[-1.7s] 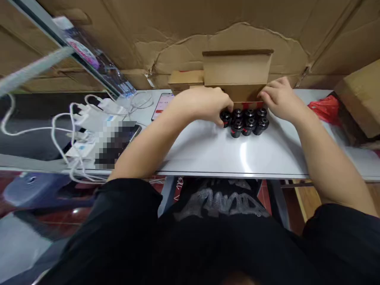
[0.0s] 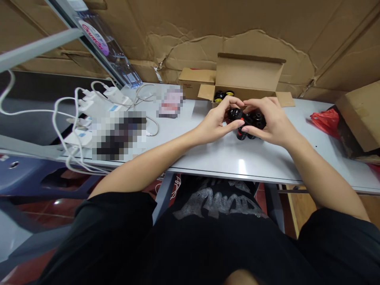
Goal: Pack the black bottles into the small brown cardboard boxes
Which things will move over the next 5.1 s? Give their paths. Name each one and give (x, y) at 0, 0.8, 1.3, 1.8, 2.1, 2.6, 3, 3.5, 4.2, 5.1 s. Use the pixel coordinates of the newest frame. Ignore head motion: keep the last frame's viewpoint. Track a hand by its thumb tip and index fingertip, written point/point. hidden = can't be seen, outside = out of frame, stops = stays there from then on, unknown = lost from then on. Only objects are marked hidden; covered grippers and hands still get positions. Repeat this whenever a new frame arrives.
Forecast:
black bottle with red label: (235, 115) (254, 101) (279, 89) (280, 89) (279, 91) (275, 92) (273, 95) (273, 98) (273, 97) (271, 96)
left hand: (248, 121)/(243, 108) (233, 100)/(228, 94) unknown
right hand: (239, 127)/(238, 106) (249, 114)/(247, 91) (266, 96)/(265, 77) (260, 102)/(263, 75) (264, 97)/(264, 81) (260, 104)/(264, 85) (257, 104)/(264, 90) (258, 105)/(263, 91) (257, 102)/(265, 89) (255, 105)/(261, 88)

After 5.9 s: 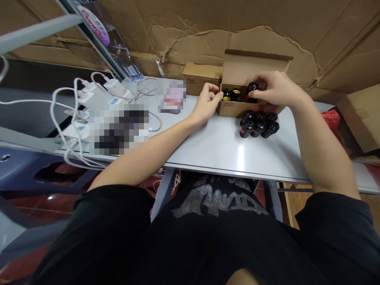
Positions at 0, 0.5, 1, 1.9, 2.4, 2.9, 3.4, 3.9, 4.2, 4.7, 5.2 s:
black bottle with red label: (252, 90) (246, 95) (245, 92) (246, 96) stops
black bottle with red label: (246, 129) (246, 129) (246, 129) (229, 140) (240, 96) (262, 88) (262, 90) (261, 92) stops
left hand: (228, 89)/(219, 90) (221, 93)/(217, 92) (220, 93)/(217, 92) (221, 94)/(218, 93) (225, 93)/(218, 92) stops
right hand: (241, 97)/(251, 89) (245, 103)/(245, 99) (244, 101)/(242, 90) (234, 138)/(229, 141) (239, 108)/(230, 95) (251, 97)/(256, 85) (255, 98)/(258, 88) unknown

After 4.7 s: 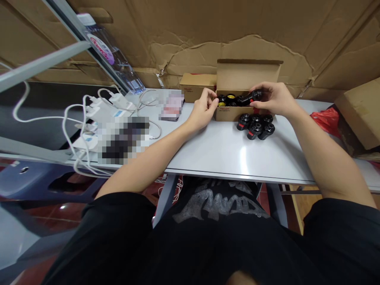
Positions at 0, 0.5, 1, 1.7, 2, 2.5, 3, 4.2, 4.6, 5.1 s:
black bottle with red label: (252, 97) (253, 96) (254, 95) (252, 97) (253, 96) (258, 92) (249, 99) (241, 106) stops
black bottle with red label: (243, 122) (243, 122) (243, 122) (243, 122) (243, 122) (243, 122) (243, 122) (241, 124) (228, 137) (250, 100)
right hand: (247, 109)/(248, 95) (246, 105)/(250, 93) (247, 102)/(250, 94) (245, 107)/(249, 94) (247, 104)/(252, 93) (246, 100)/(252, 84) (243, 109)/(244, 96) (239, 120)/(239, 116) (231, 137)/(226, 135) (244, 110)/(244, 100)

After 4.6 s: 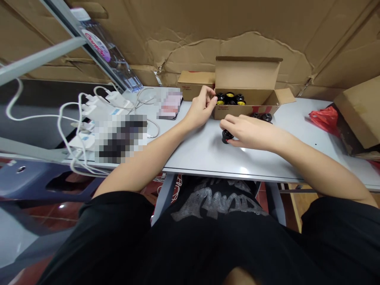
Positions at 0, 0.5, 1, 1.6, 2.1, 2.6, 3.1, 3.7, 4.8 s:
black bottle with red label: (227, 135) (249, 99) (262, 84) (259, 89) (257, 92) (257, 91) (257, 90) hidden (251, 105)
right hand: (230, 136)/(226, 133) (243, 108)/(244, 98) (254, 89)/(256, 79) (251, 98)/(255, 86) (249, 102)/(253, 88) unknown

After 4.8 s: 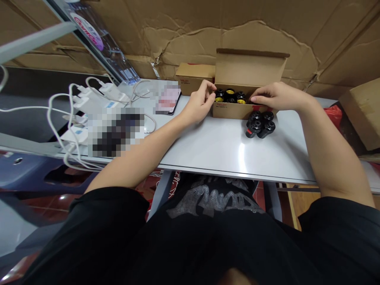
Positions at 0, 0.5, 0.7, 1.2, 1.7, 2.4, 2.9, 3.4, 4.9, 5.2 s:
black bottle with red label: (254, 129) (254, 129) (254, 129) (244, 133) (245, 111) (266, 77) (268, 76) (265, 78) (262, 84) (261, 84)
right hand: (248, 103)/(250, 105) (250, 102)/(249, 101) (256, 106)/(264, 104) (243, 138)/(245, 134) (238, 112)/(238, 113) (259, 88)/(260, 73) (265, 76)/(260, 71) (258, 87)/(255, 74) (254, 90)/(252, 83) (252, 95)/(253, 82)

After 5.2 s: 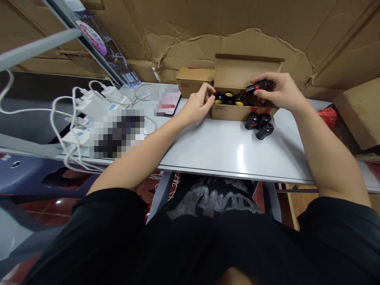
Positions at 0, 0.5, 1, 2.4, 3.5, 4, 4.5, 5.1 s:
black bottle with red label: (258, 87) (259, 87) (260, 86) (251, 95) (249, 99) stops
black bottle with red label: (252, 121) (252, 121) (252, 121) (252, 121) (252, 121) (252, 121) (248, 124) (238, 127)
right hand: (250, 97)/(250, 85) (248, 93)/(253, 85) (253, 96)/(259, 82) (251, 103)/(250, 91) (257, 98)/(254, 96) (253, 120)/(249, 115) (245, 120)/(239, 119) (240, 130)/(236, 128)

